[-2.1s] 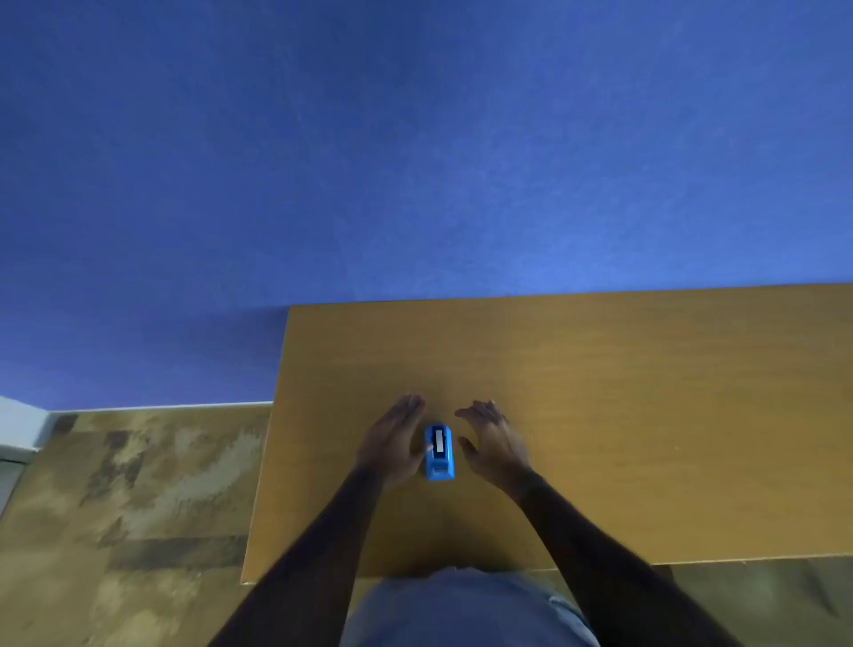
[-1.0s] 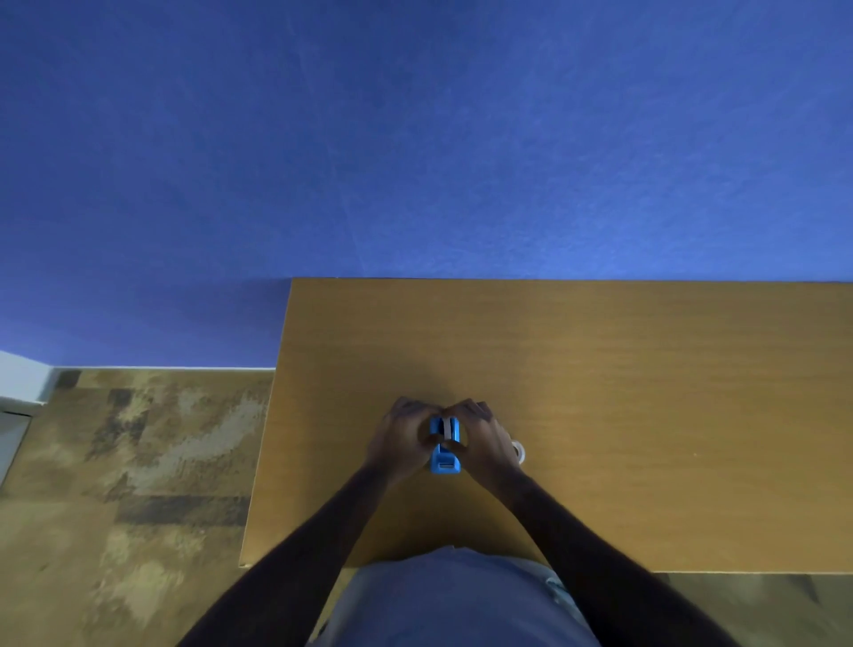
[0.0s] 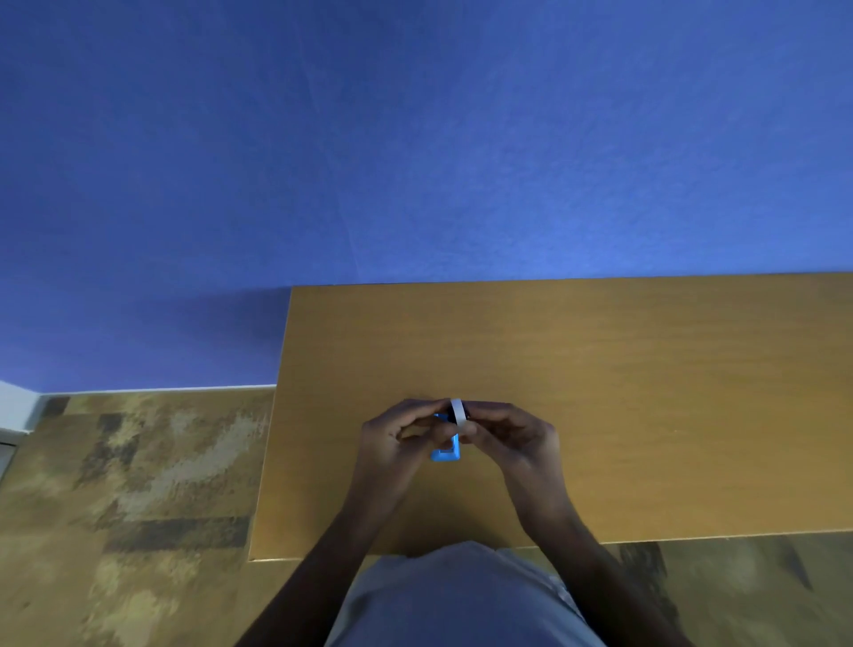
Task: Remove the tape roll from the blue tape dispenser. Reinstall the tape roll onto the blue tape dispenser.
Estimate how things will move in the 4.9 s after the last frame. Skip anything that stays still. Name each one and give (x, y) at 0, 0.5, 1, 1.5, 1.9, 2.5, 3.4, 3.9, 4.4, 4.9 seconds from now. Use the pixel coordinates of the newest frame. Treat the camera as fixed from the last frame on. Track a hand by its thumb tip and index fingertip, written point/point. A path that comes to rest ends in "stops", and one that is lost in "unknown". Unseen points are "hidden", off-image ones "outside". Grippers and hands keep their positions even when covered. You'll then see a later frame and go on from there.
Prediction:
white tape roll: (458, 412) (442, 467) (474, 479) (559, 442) (547, 445) hidden hidden hidden hidden hidden
white tape roll: (511, 435) (511, 435) (511, 435) (511, 435) (511, 435) (510, 436) (516, 379) (480, 397) (460, 402) (466, 402)
black tape spool: (450, 415) (434, 464) (465, 475) (488, 420) (489, 402) (483, 397) (469, 394) (444, 403) (422, 403) (447, 405)
left hand: (447, 429)/(447, 406) (438, 484)/(438, 457) (463, 490)/(467, 461) (484, 429)/(484, 411) (484, 411)/(483, 392) (480, 405)/(478, 390) (466, 405)/(463, 386) (436, 415)/(434, 394) (412, 415)/(411, 394) (439, 418)/(439, 391)
right hand: (469, 430)/(467, 415) (453, 482)/(448, 475) (477, 502)/(490, 474) (548, 458)/(556, 429) (547, 463)/(540, 443) (514, 464)/(508, 425) (511, 401)/(510, 369) (488, 407)/(482, 372) (464, 425)/(461, 374) (470, 426)/(467, 374)

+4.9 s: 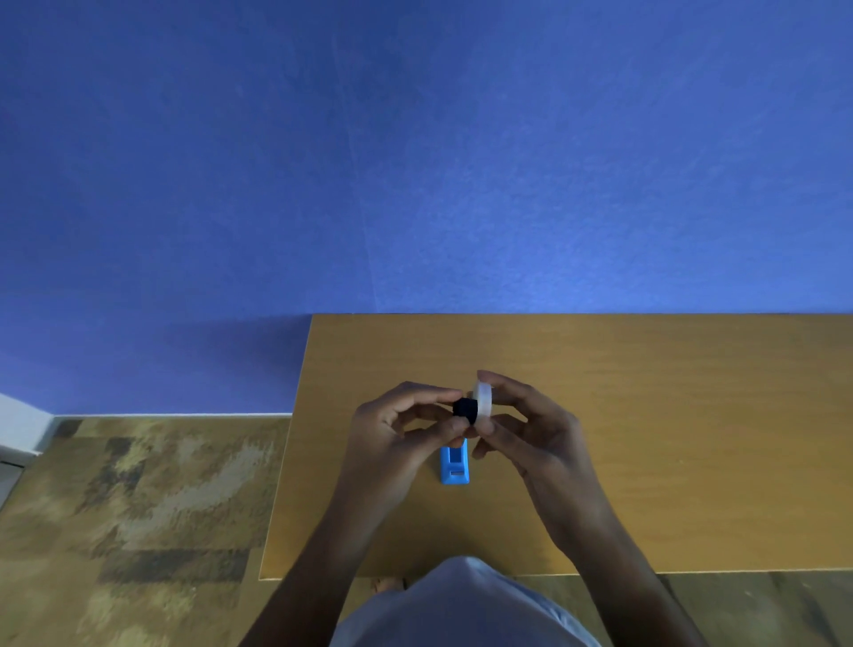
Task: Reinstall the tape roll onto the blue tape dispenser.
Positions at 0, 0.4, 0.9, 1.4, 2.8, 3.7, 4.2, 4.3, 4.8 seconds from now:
white tape roll: (484, 403) (481, 410) (479, 402) (471, 386) (457, 436) stops
black tape spool: (465, 410) (465, 409) (469, 408) (461, 393) (464, 442) (459, 444) (459, 441) (458, 441) hidden
left hand: (458, 421)/(458, 396) (463, 424)/(460, 398) (461, 418)/(464, 391) (459, 408)/(461, 383) (430, 438)/(435, 437) (437, 452)/(442, 444) (448, 448)/(447, 440) (445, 445)/(447, 441) (452, 446)/(446, 449)
right hand: (486, 428)/(483, 383) (481, 439)/(479, 390) (481, 427)/(477, 387) (472, 413)/(469, 373) (461, 454)/(456, 430) (456, 460)/(450, 432) (447, 451)/(457, 437) (450, 452)/(462, 443) (455, 451)/(463, 457)

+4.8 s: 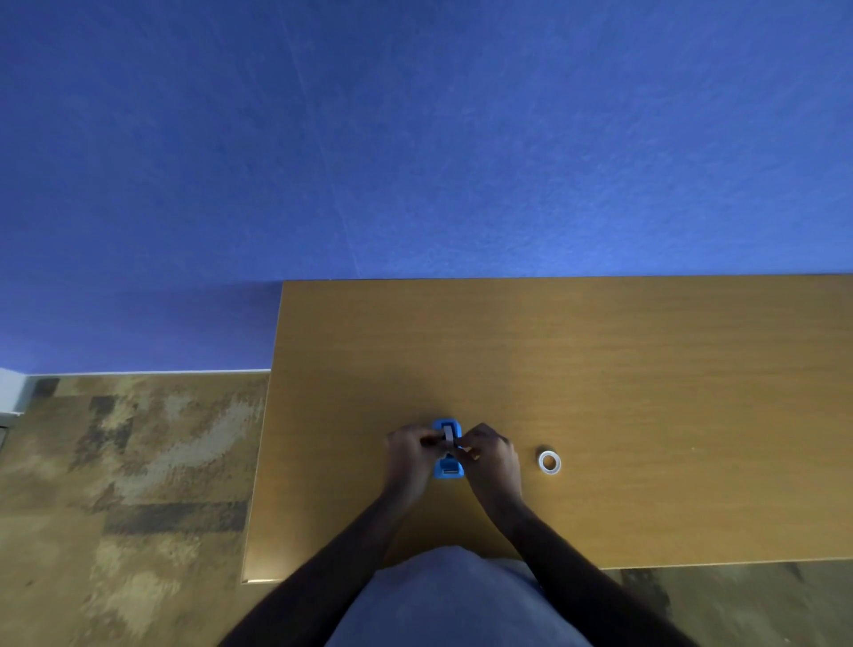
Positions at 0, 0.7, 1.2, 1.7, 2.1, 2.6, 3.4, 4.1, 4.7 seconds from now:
left hand: (446, 445)/(438, 447) (426, 442)/(432, 433) (443, 439)/(441, 423) (444, 444)/(444, 421) (442, 442)/(445, 438) (445, 442)/(442, 421) (451, 453)/(445, 425) (446, 455)/(444, 422) (444, 460)/(443, 423)
right hand: (449, 447)/(458, 451) (449, 437)/(457, 452) (447, 460)/(453, 459) (457, 442)/(457, 456) (453, 454)/(455, 456) (447, 452)/(458, 442) (448, 440)/(445, 427) (448, 454)/(444, 434) (458, 452)/(454, 446)

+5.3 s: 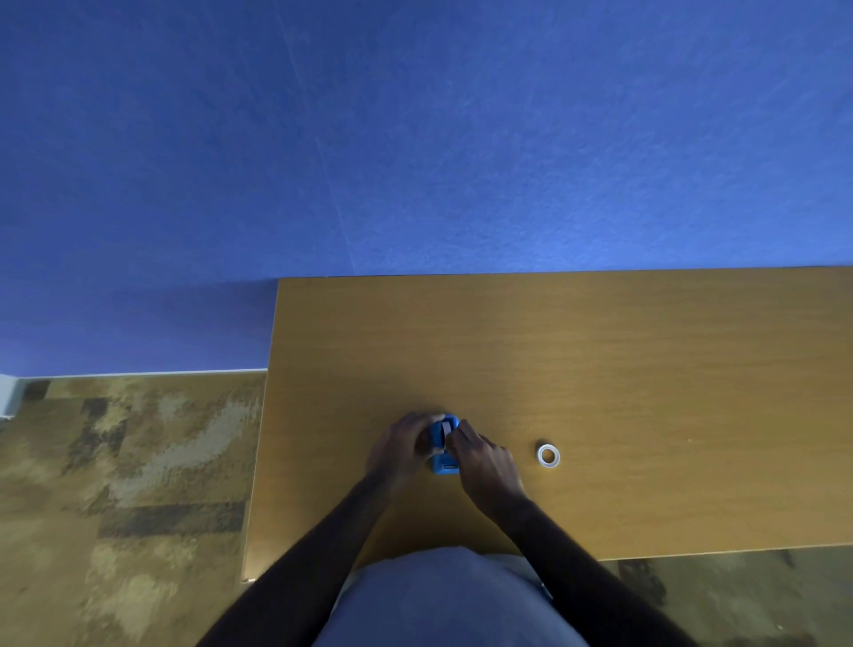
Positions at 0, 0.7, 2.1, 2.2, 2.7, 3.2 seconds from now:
left hand: (438, 452)/(442, 417) (442, 450)/(443, 412) (461, 463)/(445, 416) (459, 463)/(441, 414) (456, 472)/(438, 412) (453, 475)/(436, 415)
right hand: (459, 455)/(455, 449) (466, 473)/(461, 472) (469, 485)/(454, 474) (471, 487)/(462, 482) (473, 489)/(468, 489) (452, 486)/(456, 485)

